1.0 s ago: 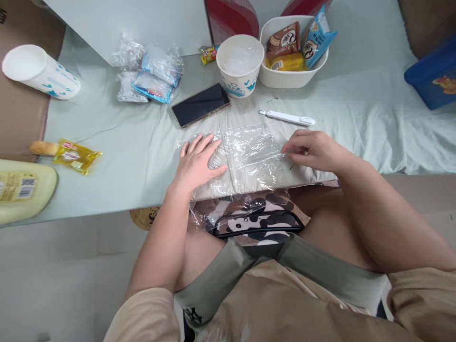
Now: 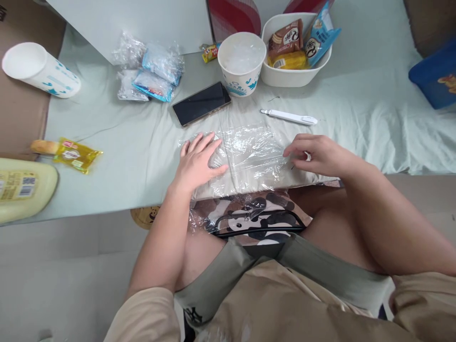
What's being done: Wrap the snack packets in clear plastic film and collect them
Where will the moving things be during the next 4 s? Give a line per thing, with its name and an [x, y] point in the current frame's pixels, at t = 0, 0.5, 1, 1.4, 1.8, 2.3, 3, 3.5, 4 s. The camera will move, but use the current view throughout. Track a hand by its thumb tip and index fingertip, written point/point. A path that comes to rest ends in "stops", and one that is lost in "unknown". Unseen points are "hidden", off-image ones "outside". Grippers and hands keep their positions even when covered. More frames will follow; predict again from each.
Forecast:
clear plastic film sheet: [245, 173] [243, 173] [244, 173] [245, 171] [247, 173] [248, 171] [244, 162] stops
right hand: [292, 162]/[282, 160] [288, 166]/[282, 171] [294, 164]/[285, 165] [291, 158]/[288, 162] [290, 163]/[291, 169] [289, 168]/[283, 172] [293, 168]/[290, 169] [286, 171]/[285, 171] [289, 168]/[290, 166]

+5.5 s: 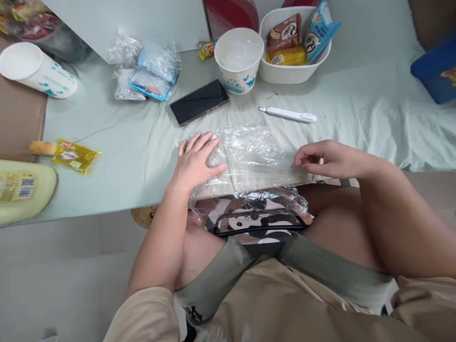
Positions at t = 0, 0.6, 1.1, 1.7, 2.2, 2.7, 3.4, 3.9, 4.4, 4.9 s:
clear plastic film sheet: [244, 169] [242, 170] [240, 169] [235, 156] [231, 159] [223, 159] [224, 149] stops
left hand: [223, 164]/[219, 141] [223, 164]/[220, 140] [221, 163]/[216, 139] [214, 151]/[208, 127] [209, 151]/[199, 124] [136, 126]/[126, 110] [247, 174]/[245, 148] [248, 179]/[244, 146] unknown
right hand: [301, 171]/[297, 170] [295, 183]/[285, 183] [296, 174]/[288, 181] [284, 151]/[276, 159] [284, 155]/[276, 161] [279, 158]/[272, 165] [279, 155]/[269, 159] [276, 164]/[270, 167] [279, 164]/[277, 169] [275, 169]/[270, 171]

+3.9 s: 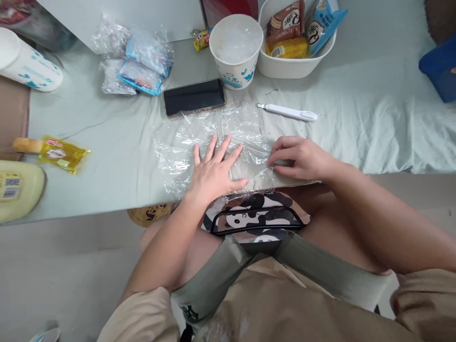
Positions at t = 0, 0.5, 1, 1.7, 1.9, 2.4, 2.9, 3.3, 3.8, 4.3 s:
right hand: [274, 165]/[268, 168] [277, 165]/[274, 170] [272, 170]/[268, 172] [274, 168]/[273, 173] [275, 168]/[273, 173] [279, 168]/[273, 166] [274, 178]/[273, 182] [279, 178]/[273, 178] [283, 177]/[279, 182] [282, 179]/[280, 185]

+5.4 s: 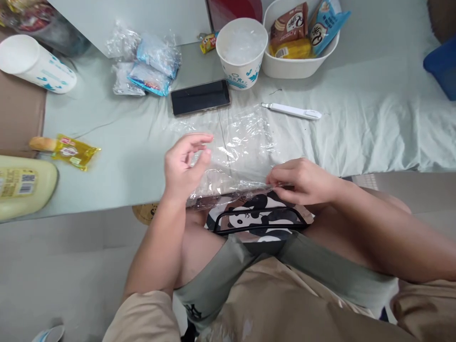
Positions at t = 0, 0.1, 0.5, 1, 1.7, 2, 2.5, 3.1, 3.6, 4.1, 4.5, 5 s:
clear plastic film sheet: [228, 155] [227, 155] [235, 144] [243, 139] [242, 132] [231, 138] [238, 141] [243, 140] [244, 140] [246, 159] [250, 165] [261, 132]
left hand: [210, 149]/[211, 140] [201, 156]/[202, 150] [218, 182]/[232, 171] [257, 198]/[233, 145] [175, 156]/[178, 160] [147, 136]/[152, 141] [187, 144]/[160, 124] [195, 134]/[176, 113] [198, 138]/[189, 116] [202, 144]/[200, 120] [227, 144]/[221, 114] [244, 127]/[245, 126]
right hand: [277, 187]/[275, 191] [278, 184]/[276, 187] [285, 142]/[294, 146] [297, 131]/[302, 137] [307, 143]/[303, 112] [282, 144]/[281, 148] [292, 122]/[293, 137] [290, 124]/[292, 137] [289, 128]/[294, 120] [288, 160]/[274, 136] [254, 161]/[248, 137] [259, 122]/[259, 119]

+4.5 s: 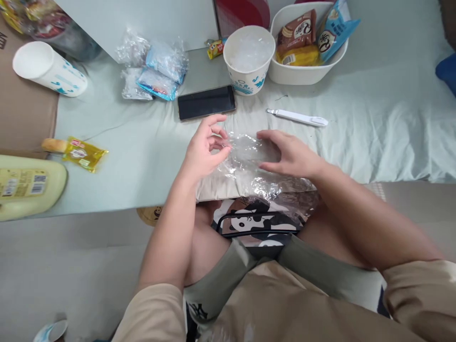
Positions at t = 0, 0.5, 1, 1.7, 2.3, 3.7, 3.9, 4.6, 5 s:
clear plastic film sheet: [255, 171] [266, 139] [261, 122] [262, 158] [257, 145] [260, 139] [260, 128] [278, 128] [269, 138]
left hand: [232, 150]/[227, 121] [250, 134]/[250, 132] [244, 133]/[245, 124] [243, 135]/[241, 140] [243, 137]/[230, 108] [248, 145]/[238, 127] [249, 136]/[231, 112] [279, 131]/[275, 132] [267, 130]/[255, 126]
right hand: [259, 167]/[253, 143] [265, 129]/[265, 126] [273, 132]/[271, 120] [280, 135]/[272, 124] [271, 139]/[277, 109] [273, 143]/[279, 121] [279, 127]/[286, 108] [278, 131]/[275, 138] [270, 139]/[280, 139]

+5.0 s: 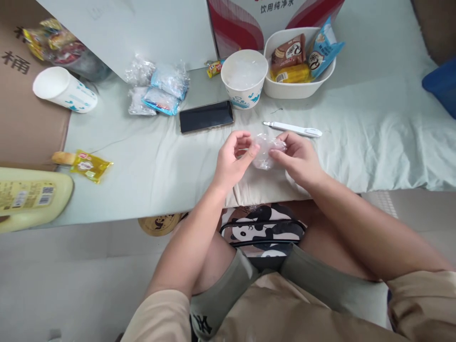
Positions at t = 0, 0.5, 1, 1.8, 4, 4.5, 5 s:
clear plastic film sheet: [265, 150] [245, 26] [306, 24] [395, 20] hidden hidden hidden
paper cup filled with plastic film: [244, 79] [244, 79] [240, 82] [378, 42] hidden hidden hidden
empty white paper cup with blue print: [65, 90] [65, 90] [65, 90] [65, 90] [52, 126] [213, 73] [195, 74]
left hand: [262, 143]/[252, 138] [255, 132]/[250, 145] [250, 139]/[245, 154] [267, 144]/[262, 156] [197, 159]/[184, 167] [230, 168]/[206, 174] [220, 166]/[206, 171]
right hand: [265, 152]/[276, 150] [250, 42]/[253, 37] [228, 70]/[236, 79] [379, 63]/[396, 26] [73, 126]/[78, 132] [241, 96]/[232, 94] [182, 103]/[159, 80]

